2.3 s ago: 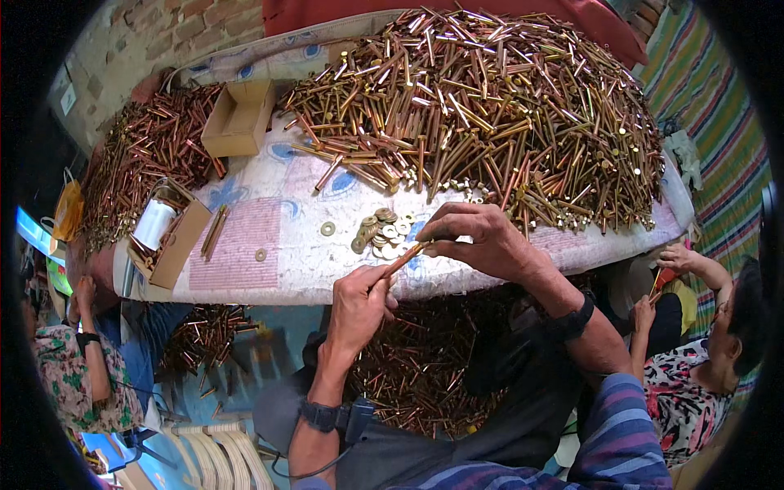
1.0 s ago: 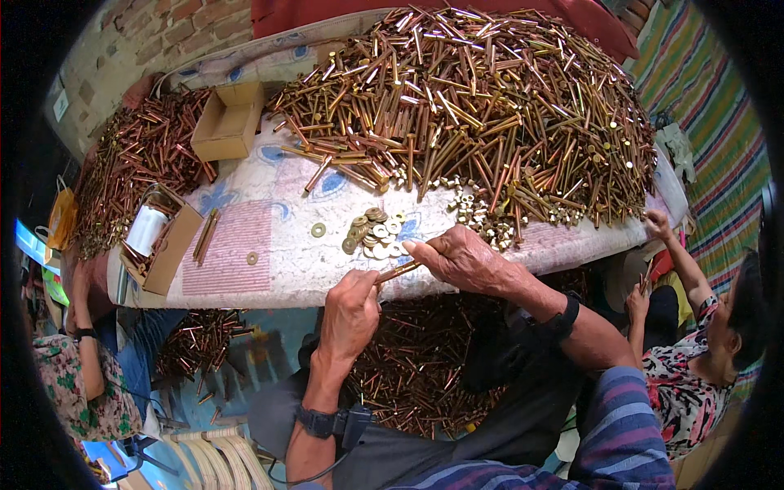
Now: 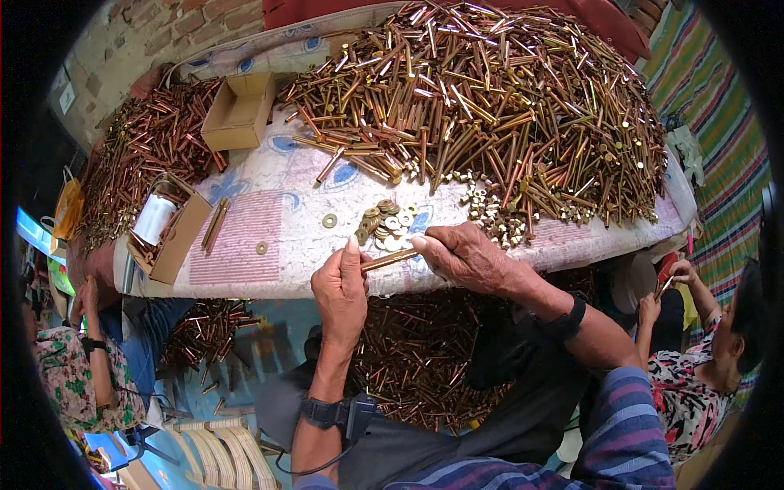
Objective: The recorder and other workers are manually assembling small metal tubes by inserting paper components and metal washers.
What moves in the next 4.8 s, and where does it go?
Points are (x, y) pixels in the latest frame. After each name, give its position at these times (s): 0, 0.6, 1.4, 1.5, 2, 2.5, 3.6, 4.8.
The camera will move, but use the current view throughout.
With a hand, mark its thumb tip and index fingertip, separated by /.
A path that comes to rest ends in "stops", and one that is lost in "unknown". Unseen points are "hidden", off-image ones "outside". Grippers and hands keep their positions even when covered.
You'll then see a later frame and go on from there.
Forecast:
brass sleeve anchor bolt: (390, 258) (383, 265) (378, 271) (378, 273) (377, 280) (384, 285) (402, 321) hidden
left hand: (349, 243)/(368, 267) (341, 247)/(354, 269) (339, 247)/(355, 276) (340, 249)/(354, 277) (335, 254)/(351, 282) (334, 264)/(351, 290) (372, 301)/(383, 322) (391, 277)/(383, 294)
right hand: (416, 243)/(436, 260) (413, 245)/(433, 283) (411, 270)/(429, 270) (412, 271)/(430, 272) (411, 271)/(427, 290) (423, 268)/(431, 301) (442, 317)/(453, 291) (435, 184)/(456, 181)

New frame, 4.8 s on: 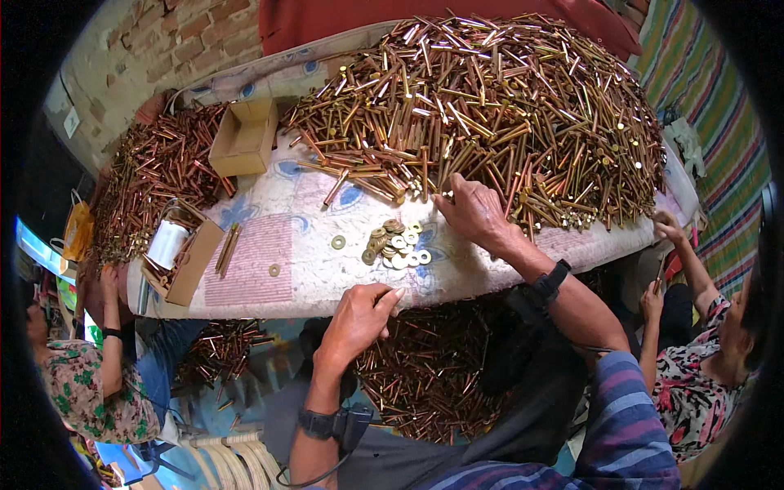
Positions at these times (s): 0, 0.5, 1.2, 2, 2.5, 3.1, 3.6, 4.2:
long brass bolt: hidden (425, 182) (410, 270) (386, 262) (403, 263) (390, 257) (386, 254) (402, 264)
flat metal washer: hidden hidden hidden (418, 231) (414, 234) (383, 276) (381, 275) (393, 283)
copper-colored metal sleeve: hidden hidden hidden hidden hidden hidden (420, 167) (429, 219)
left hand: (400, 293)/(393, 309) (391, 288)/(389, 294) (394, 284)/(390, 269) (382, 283)/(387, 293) (397, 281)/(403, 288) (388, 283)/(396, 287) (387, 281)/(396, 286) (398, 291)/(403, 301)
right hand: (438, 201)/(457, 196) (428, 198)/(445, 190) (433, 253)/(437, 262) (416, 239)/(424, 230) (426, 232)/(425, 237) (404, 266)/(394, 255) (413, 186)/(410, 175) (445, 194)/(439, 207)

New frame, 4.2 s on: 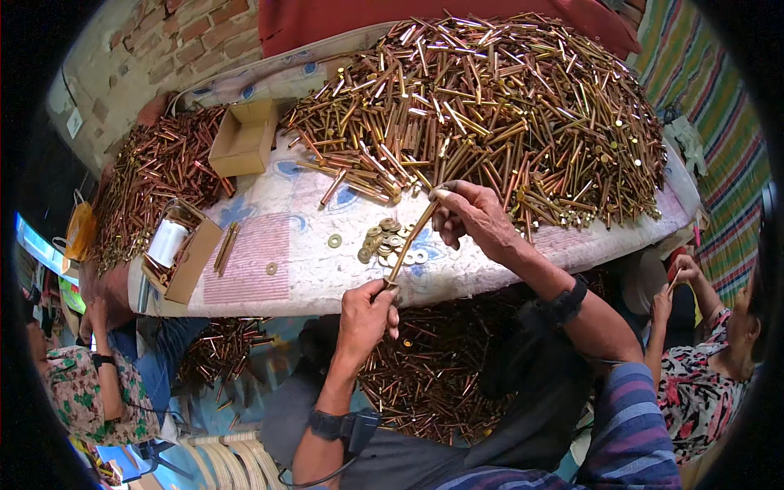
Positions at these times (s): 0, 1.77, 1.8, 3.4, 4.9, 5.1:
long brass bolt: (398, 263) (419, 270) (420, 271) (394, 287) (399, 288) (401, 289)
flat metal washer: (390, 283) (408, 290) (408, 292) hidden hidden hidden
copper-colored metal sleeve: (424, 218) (451, 231) (452, 231) (404, 269) (417, 278) (420, 281)
left hand: (394, 291)/(399, 301) (410, 297)/(412, 309) (411, 296)/(412, 309) (398, 294)/(402, 292) (393, 296)/(401, 292) (392, 300)/(398, 289)
right hand: (440, 193)/(434, 206) (472, 203)/(463, 214) (471, 204)/(464, 216) (467, 218)/(471, 214) (447, 270)/(444, 257) (440, 271)/(460, 265)

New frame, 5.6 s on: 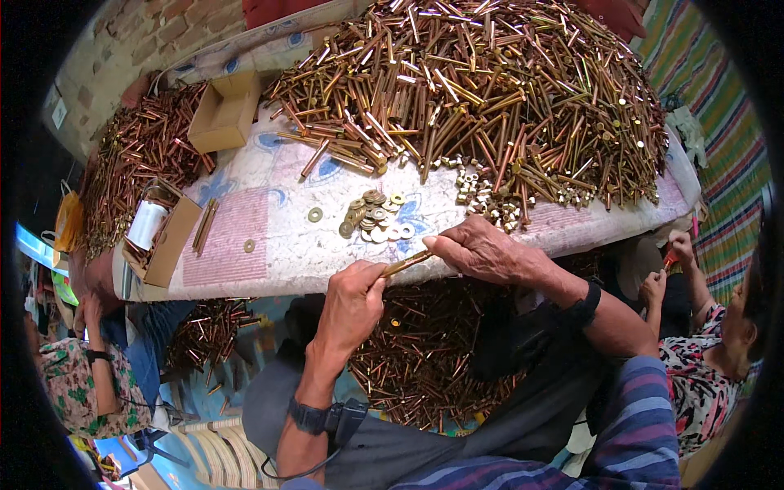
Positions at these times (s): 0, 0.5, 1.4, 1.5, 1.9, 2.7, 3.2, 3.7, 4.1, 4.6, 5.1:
long brass bolt: (390, 271) (385, 270) (394, 270) (393, 270) (390, 263) (405, 277) hidden hidden hidden hidden hidden
copper-colored metal sleeve: (408, 262) (397, 263) (406, 260) (405, 260) (403, 252) (423, 268) hidden hidden hidden hidden hidden
long brass bolt: hidden hidden hidden hidden hidden hidden (444, 147) (399, 253) (377, 241) (385, 239) (369, 231)
flat metal washer: hidden hidden hidden hidden hidden hidden hidden hidden hidden (406, 203) (374, 194)
left hand: (379, 276)/(386, 268) (381, 279)/(391, 273) (386, 278)/(396, 272) (385, 279)/(395, 272) (380, 273)/(390, 262) (399, 284)/(400, 275) (420, 299)/(414, 288) (381, 267)/(385, 244) (361, 263)/(360, 269) (374, 262)/(375, 265) (366, 249)/(372, 260)
right hand: (429, 245)/(453, 258) (426, 246)/(449, 247) (427, 241)/(446, 248) (427, 241)/(446, 243) (421, 232)/(435, 238) (420, 176)/(450, 184) (455, 162)/(468, 176) (422, 241)/(440, 252) (415, 237)/(424, 221) (408, 201)/(406, 206) (387, 195)/(378, 199)

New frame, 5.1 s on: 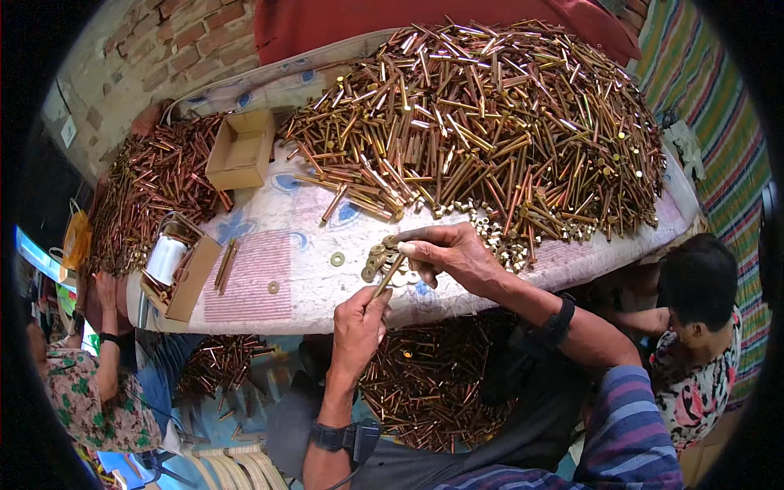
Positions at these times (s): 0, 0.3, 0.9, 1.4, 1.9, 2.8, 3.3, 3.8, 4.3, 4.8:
long brass bolt: (388, 276) (381, 280) (368, 261) (381, 268) (406, 274) (413, 282) (419, 283) (419, 292) (410, 307) (417, 297)
flat metal washer: (394, 244) (388, 256) (365, 284) (375, 290) (395, 293) (401, 296) (405, 298) (411, 299) (409, 306) (415, 299)
copper-colored metal sleeve: hidden hidden hidden (407, 205) (443, 234) (453, 250) (459, 252) (458, 255) (433, 282) (432, 279)
left hand: (386, 292)/(391, 302) (385, 292)/(391, 300) (372, 284)/(377, 293) (385, 288)/(388, 297) (402, 297)/(405, 306) (402, 304)/(406, 313) (406, 306)/(409, 314) (409, 311)/(413, 320) (422, 313)/(423, 297) (428, 306)/(430, 310)
right hand: (407, 246)/(398, 247) (394, 255)/(395, 268) (401, 191)/(417, 195) (430, 205)/(433, 211) (472, 217)/(467, 225) (481, 228)/(477, 233) (487, 228)/(479, 231) (487, 227)/(481, 232) (447, 260)/(464, 269) (446, 256)/(440, 262)

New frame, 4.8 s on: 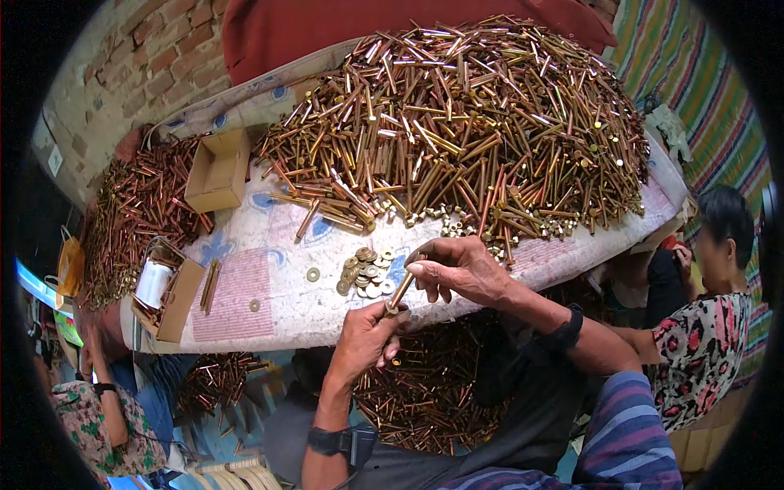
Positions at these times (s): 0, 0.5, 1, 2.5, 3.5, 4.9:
long brass bolt: (393, 306) (403, 346) hidden (397, 334) (388, 315) (381, 313)
flat metal washer: (391, 309) (388, 297) (386, 286) (400, 303) (391, 309) hidden
copper-colored metal sleeve: (403, 288) (436, 256) (429, 250) (406, 276) (407, 284) (402, 297)
left hand: (405, 315)/(407, 318) (434, 306)/(415, 283) (385, 295)/(380, 284) (406, 308)/(413, 309) (396, 313)/(402, 306) (381, 317)/(388, 308)
right hand: (415, 265)/(411, 270) (444, 227)/(445, 246) (424, 255)/(436, 255) (446, 253)/(447, 241) (432, 264)/(423, 254) (419, 280)/(437, 277)

